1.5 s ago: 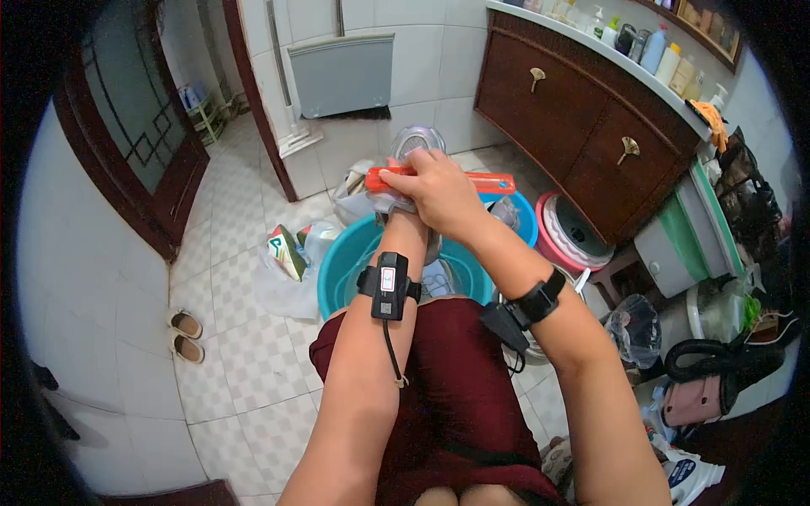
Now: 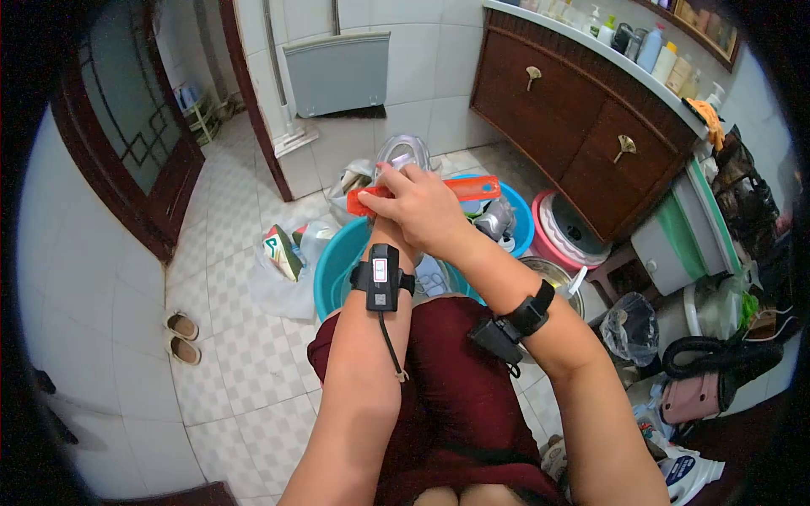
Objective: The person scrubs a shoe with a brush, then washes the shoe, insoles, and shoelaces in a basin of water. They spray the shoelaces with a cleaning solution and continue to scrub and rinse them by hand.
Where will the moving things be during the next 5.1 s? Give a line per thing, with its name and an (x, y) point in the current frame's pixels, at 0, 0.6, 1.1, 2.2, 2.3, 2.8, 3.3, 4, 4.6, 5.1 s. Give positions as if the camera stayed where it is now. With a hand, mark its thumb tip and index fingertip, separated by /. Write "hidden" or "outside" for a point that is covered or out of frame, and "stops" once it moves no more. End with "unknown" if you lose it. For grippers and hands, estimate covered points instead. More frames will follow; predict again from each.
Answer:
silver and lilac sneaker: (402, 162) (385, 168) (387, 176) (452, 219) (458, 209) (441, 176) (441, 173) (440, 173) (456, 171) (451, 169)
red scrub brush: (424, 195) (429, 194) (441, 197) (501, 189) (512, 177) (509, 187) (518, 185) (485, 171) (494, 185) (493, 184)
left hand: (386, 152)/(410, 141) (366, 160)/(385, 143) (365, 162)/(378, 145) (393, 152)/(406, 170) (390, 156)/(422, 171) (405, 147)/(427, 151) (418, 142)/(433, 149) (404, 138)/(432, 144) (421, 133)/(455, 143) (416, 134)/(446, 147)
right hand: (400, 206)/(368, 193) (415, 195)/(395, 179) (423, 219)/(440, 173) (484, 201)/(478, 193) (493, 187)/(485, 175) (491, 168)/(499, 169) (500, 176)/(507, 156) (498, 197)/(491, 179) (498, 190)/(481, 180) (498, 197)/(486, 188)

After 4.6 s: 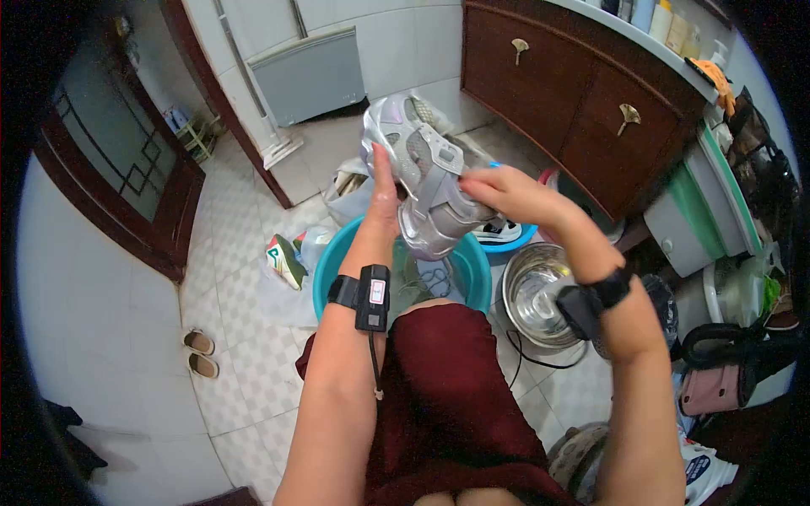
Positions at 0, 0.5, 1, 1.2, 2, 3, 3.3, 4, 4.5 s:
silver and lilac sneaker: (421, 175) (418, 172) (414, 169) (427, 172) (430, 189) (430, 179) (421, 166) (446, 194) (446, 193)
red scrub brush: (466, 185) (463, 184) (467, 208) (478, 211) (480, 227) (457, 159) (500, 147) (430, 124) (445, 122)
left hand: (372, 140)/(421, 141) (368, 143)/(413, 146) (361, 136)/(403, 142) (386, 142)/(401, 148) (393, 141)/(419, 157) (432, 158)/(432, 154) (423, 156)/(418, 148) (454, 189)/(438, 149) (451, 190)/(432, 149)
right hand: (470, 191)/(451, 181) (470, 199)/(457, 189) (491, 225)/(471, 209) (498, 221)/(479, 209) (513, 231)/(494, 227) (471, 153)/(463, 147) (513, 147)/(511, 135) (439, 136)/(433, 105) (456, 137)/(452, 107)

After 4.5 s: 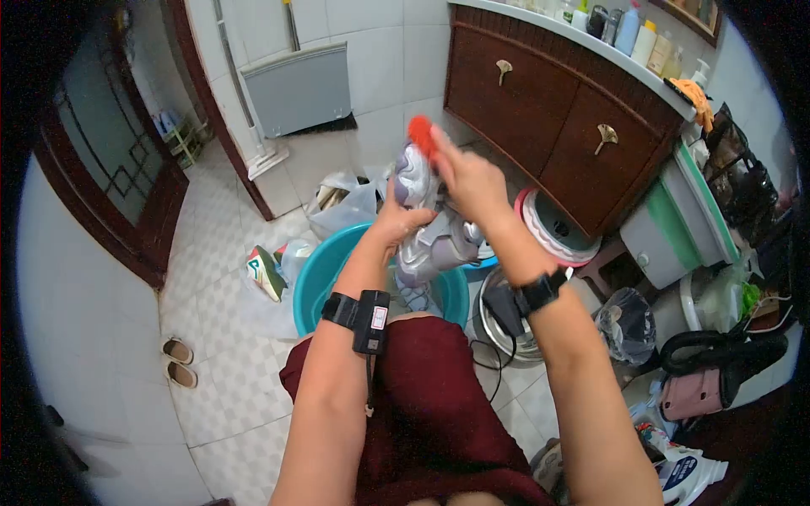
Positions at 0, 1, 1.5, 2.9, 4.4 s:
silver and lilac sneaker: (428, 215) (432, 209) (419, 210) (395, 200) (372, 321)
red scrub brush: (430, 147) (431, 124) (417, 180) (454, 197) (405, 292)
left hand: (433, 212)/(416, 173) (432, 211)/(411, 172) (422, 209)/(409, 174) (399, 199)/(378, 172) (376, 323)/(354, 314)
right hand: (440, 162)/(437, 133) (436, 133)/(438, 112) (431, 200)/(417, 169) (458, 196)/(451, 212) (407, 306)/(400, 294)

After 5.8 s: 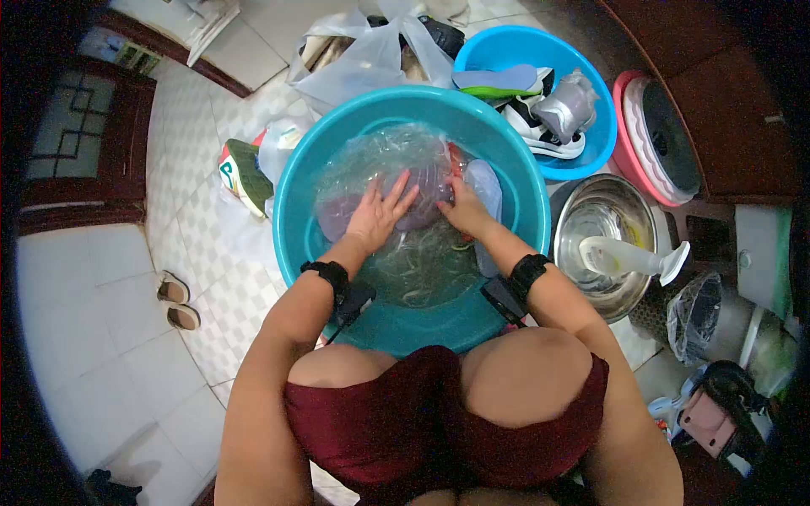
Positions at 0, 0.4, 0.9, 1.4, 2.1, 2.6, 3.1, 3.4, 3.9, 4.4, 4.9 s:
silver and lilac sneaker: (392, 202) (390, 178) (387, 197) (405, 213) (396, 199) (387, 188) (367, 179) (397, 215) (387, 184) (379, 177) (368, 181)
red scrub brush: (457, 180) (460, 187) (449, 188) (439, 203) (462, 199) (463, 198) (458, 190) (462, 188) (466, 194) (466, 188) (462, 183)
left hand: (393, 215)/(413, 187) (399, 201)/(374, 141) (381, 242)/(348, 199) (410, 229)/(388, 212) (397, 222)/(375, 176) (386, 210)/(369, 184) (372, 213)/(342, 192) (393, 235)/(374, 203) (383, 206)/(364, 184) (381, 207)/(358, 189) (377, 217)/(344, 201)
right hand: (438, 204)/(447, 179) (440, 203)/(449, 179) (431, 197)/(440, 177) (427, 220)/(422, 205) (450, 204)/(449, 202) (451, 203)/(451, 201) (449, 195)/(445, 186) (451, 200)/(448, 190) (457, 207)/(456, 204) (457, 200)/(455, 195) (454, 195)/(451, 186)

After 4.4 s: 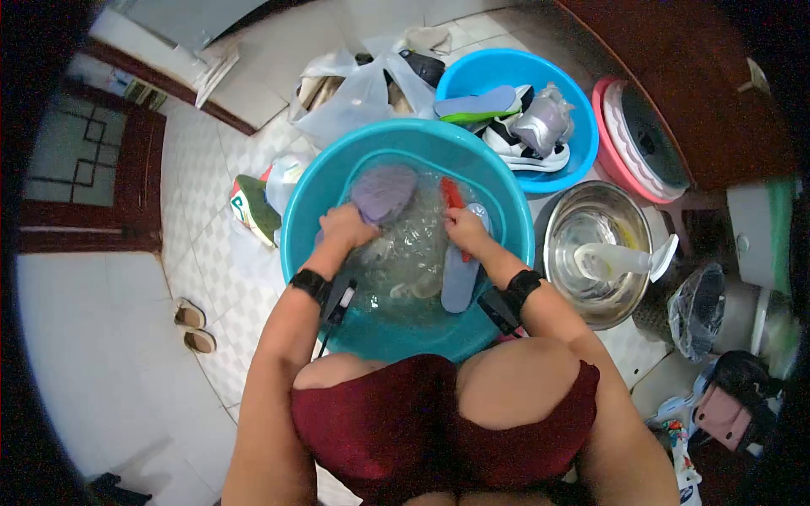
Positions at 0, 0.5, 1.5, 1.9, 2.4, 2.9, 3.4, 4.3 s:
silver and lilac sneaker: (373, 205) (361, 209) (385, 232) (390, 226) (382, 251) (378, 227) (391, 186) (388, 156)
red scrub brush: (456, 209) (452, 205) (453, 212) (452, 212) (452, 211) (437, 214) (440, 223) (440, 210)
left hand: (377, 232)/(356, 216) (372, 241)/(343, 228) (385, 277)/(356, 233) (385, 262)/(360, 225) (374, 267)/(380, 263) (376, 255)/(362, 229) (362, 245)/(357, 188) (364, 218)/(356, 159)
right hand: (448, 221)/(446, 216) (444, 217)/(442, 209) (444, 223)/(441, 216) (445, 224)/(443, 218) (442, 217)/(441, 210) (427, 225)/(422, 214) (430, 222)/(420, 202) (429, 219)/(422, 196)

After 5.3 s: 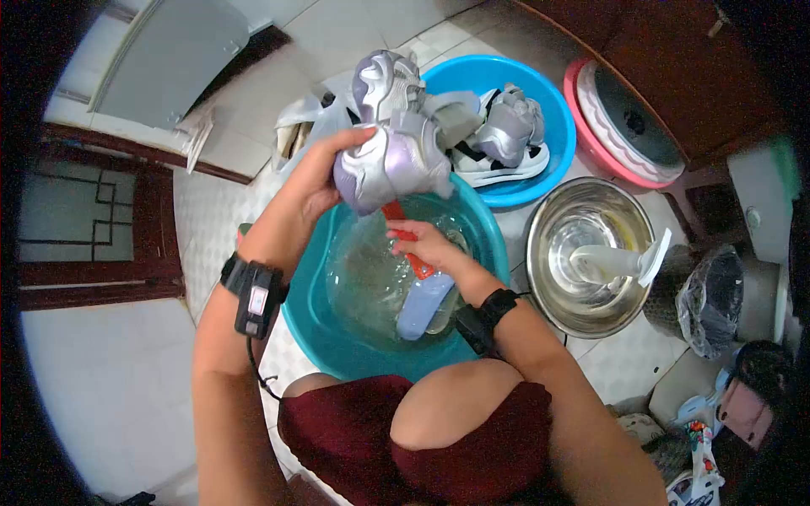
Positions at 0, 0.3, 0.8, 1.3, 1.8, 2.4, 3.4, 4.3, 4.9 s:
silver and lilac sneaker: (392, 137) (455, 112) (446, 120) stops
red scrub brush: (405, 237) (402, 232) (410, 227) (434, 243) (419, 232) (358, 275) (384, 246) (374, 249) (394, 236)
light blue insole: (427, 297) (427, 297) (427, 297) (414, 301) (339, 267) (322, 264) (359, 278) (352, 283) (370, 297)
left hand: (368, 127)/(384, 131) (406, 94)/(422, 99) (359, 228)/(363, 226) (423, 308)/(418, 292) (358, 268)/(361, 262) (307, 261)/(352, 244) (334, 259)/(364, 253) (329, 257)/(357, 246) (378, 278)/(387, 280)
right hand: (396, 249)/(387, 225) (397, 250)/(387, 226) (405, 243)/(399, 213) (435, 249)/(430, 226) (420, 233)/(423, 221) (365, 287)/(354, 266) (382, 252)/(378, 233) (374, 254)/(371, 236) (395, 246)/(395, 228)

